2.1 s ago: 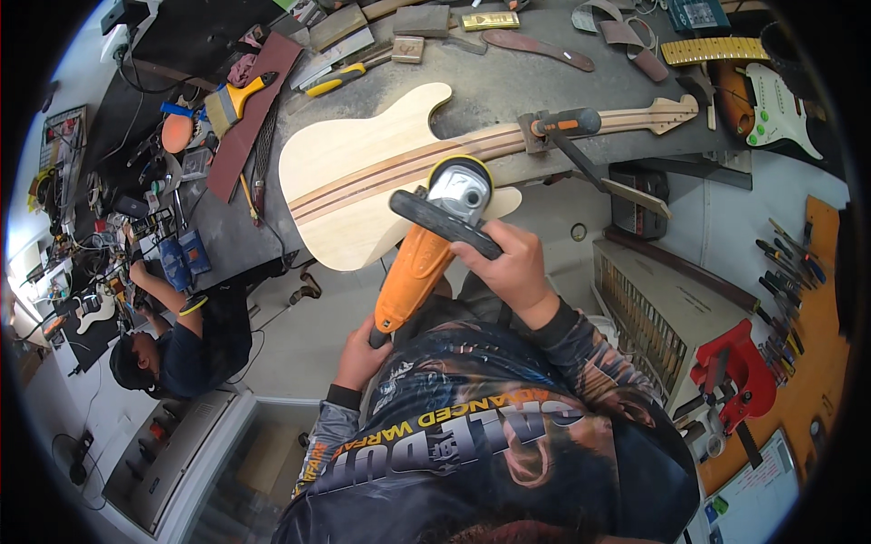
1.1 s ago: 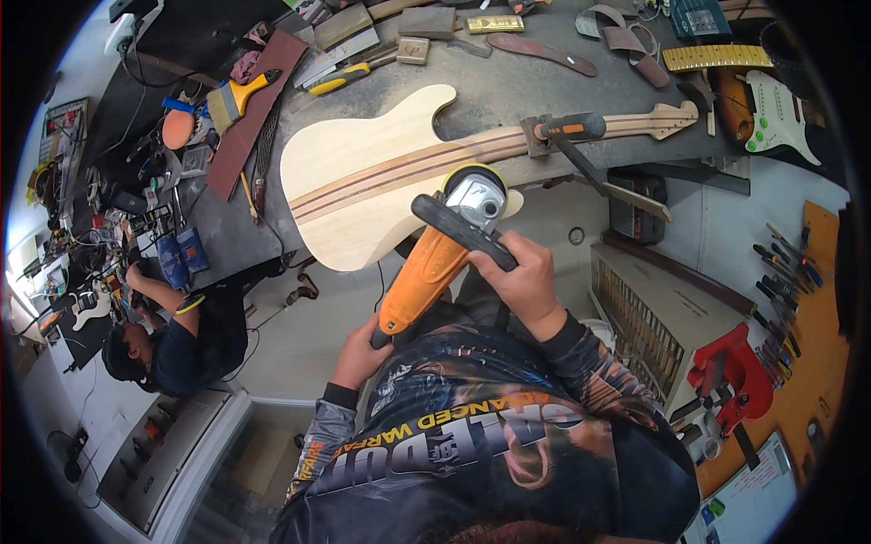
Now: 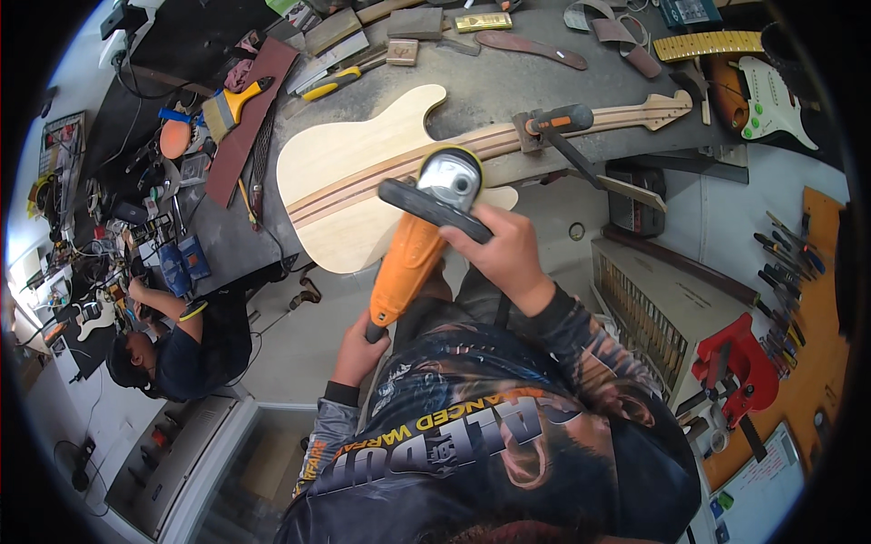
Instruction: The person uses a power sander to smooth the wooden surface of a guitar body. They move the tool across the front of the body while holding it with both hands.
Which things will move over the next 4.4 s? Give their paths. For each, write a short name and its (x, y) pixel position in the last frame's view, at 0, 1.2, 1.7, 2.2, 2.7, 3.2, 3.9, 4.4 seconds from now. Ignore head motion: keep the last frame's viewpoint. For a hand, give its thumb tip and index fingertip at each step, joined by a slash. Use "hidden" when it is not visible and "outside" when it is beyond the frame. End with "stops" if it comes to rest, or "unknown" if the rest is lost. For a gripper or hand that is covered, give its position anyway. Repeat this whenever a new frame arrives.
orange power sander: (419, 238) (395, 240) (400, 247) (427, 258) (438, 262) (426, 267) (416, 277) (430, 272)
left hand: (385, 330)/(379, 304) (370, 333)/(364, 307) (376, 340)/(373, 321) (391, 346)/(388, 326) (399, 346)/(394, 322) (396, 352)/(391, 332) (391, 355)/(387, 341) (399, 353)/(393, 330)
right hand: (438, 229)/(469, 223) (408, 240)/(443, 232) (417, 247)/(453, 240) (451, 264)/(490, 259) (468, 267)/(504, 264) (449, 271)/(482, 264) (433, 282)/(473, 274) (451, 278)/(482, 266)

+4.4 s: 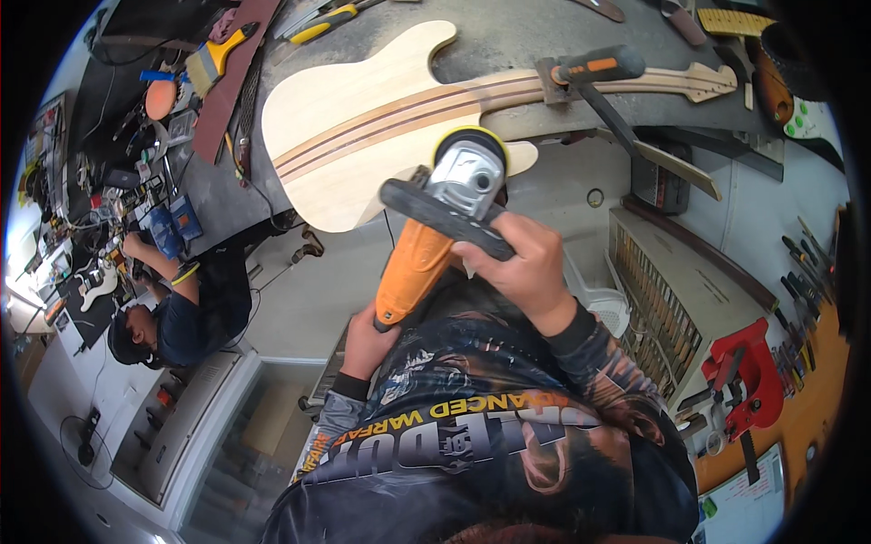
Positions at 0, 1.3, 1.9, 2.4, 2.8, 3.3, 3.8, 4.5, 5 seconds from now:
orange power sander: (430, 234) (321, 219) (420, 185) (334, 210) (318, 204) (394, 213) (314, 250) (375, 234) (380, 318)
left hand: (395, 320)/(390, 295) (356, 308)/(351, 303) (389, 290)/(383, 264) (360, 304)/(355, 288) (351, 295)/(347, 282) (381, 308)/(375, 281) (356, 327)/(353, 321) (392, 323)/(383, 299) (436, 362)/(424, 352)
right hand: (452, 246)/(490, 234) (298, 214)/(344, 191) (429, 175)/(474, 165) (310, 204)/(355, 183) (290, 193)/(337, 169) (392, 211)/(427, 197) (284, 255)/(318, 232) (369, 232)/(387, 208) (364, 366)/(363, 347)

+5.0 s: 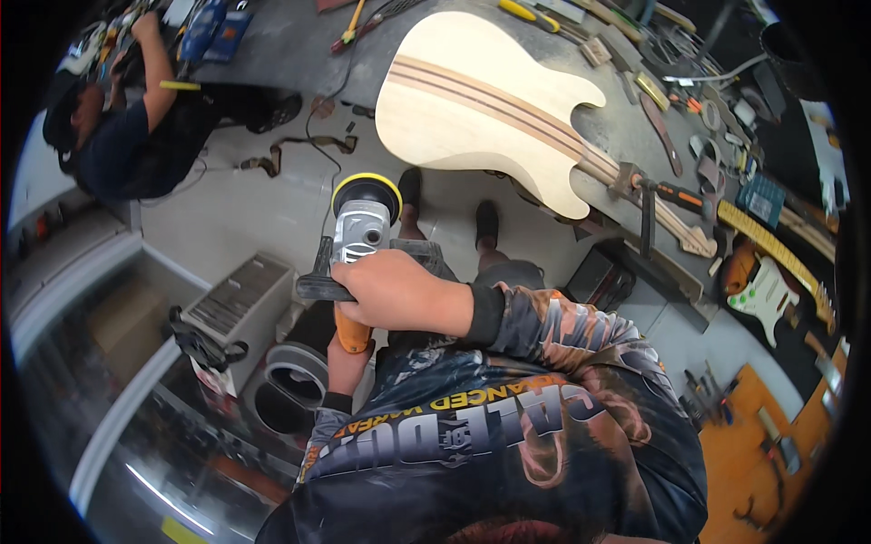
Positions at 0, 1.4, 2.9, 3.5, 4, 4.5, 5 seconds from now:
orange power sander: (358, 264) (437, 231) (453, 224) (453, 221) (458, 222) (462, 227) (468, 231)
left hand: (370, 337)/(361, 322) (444, 306)/(428, 295) (435, 300)/(422, 287) (423, 294)/(411, 278) (414, 291)/(405, 274) stops
right hand: (345, 301)/(351, 281) (416, 270)/(451, 246) (434, 246)/(472, 233) (439, 238)/(476, 234) (447, 239)/(482, 237) (451, 240)/(485, 241) (458, 245)/(490, 248)

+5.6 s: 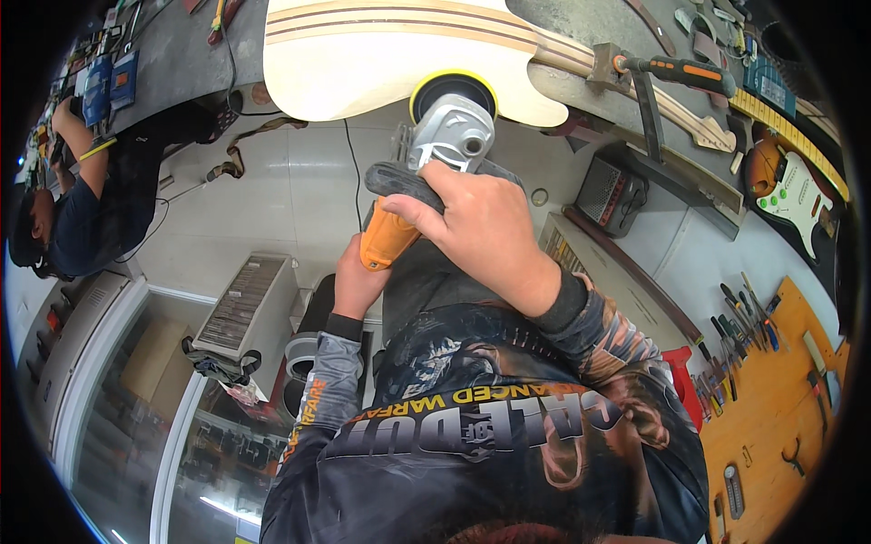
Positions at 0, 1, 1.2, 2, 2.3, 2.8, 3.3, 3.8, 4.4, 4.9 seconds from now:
orange power sander: (421, 174) (275, 169) (279, 151) (315, 126) (356, 103) (438, 105) (307, 101) (293, 93) (287, 95) (291, 113)
left hand: (387, 255)/(374, 237) (314, 265)/(290, 239) (312, 249)/(287, 225) (340, 237)/(315, 209) (351, 218)/(323, 180) (391, 217)/(364, 161) (332, 214)/(298, 176) (327, 204)/(292, 170) (329, 208)/(293, 175) (332, 221)/(295, 189)
right hand: (386, 204)/(438, 193) (187, 169)/(235, 135) (188, 131)/(238, 102) (225, 93)/(284, 76) (287, 44)/(347, 43) (438, 34)/(478, 46) (242, 60)/(300, 40) (228, 57)/(282, 33) (215, 66)/(269, 38) (215, 91)/(270, 61)

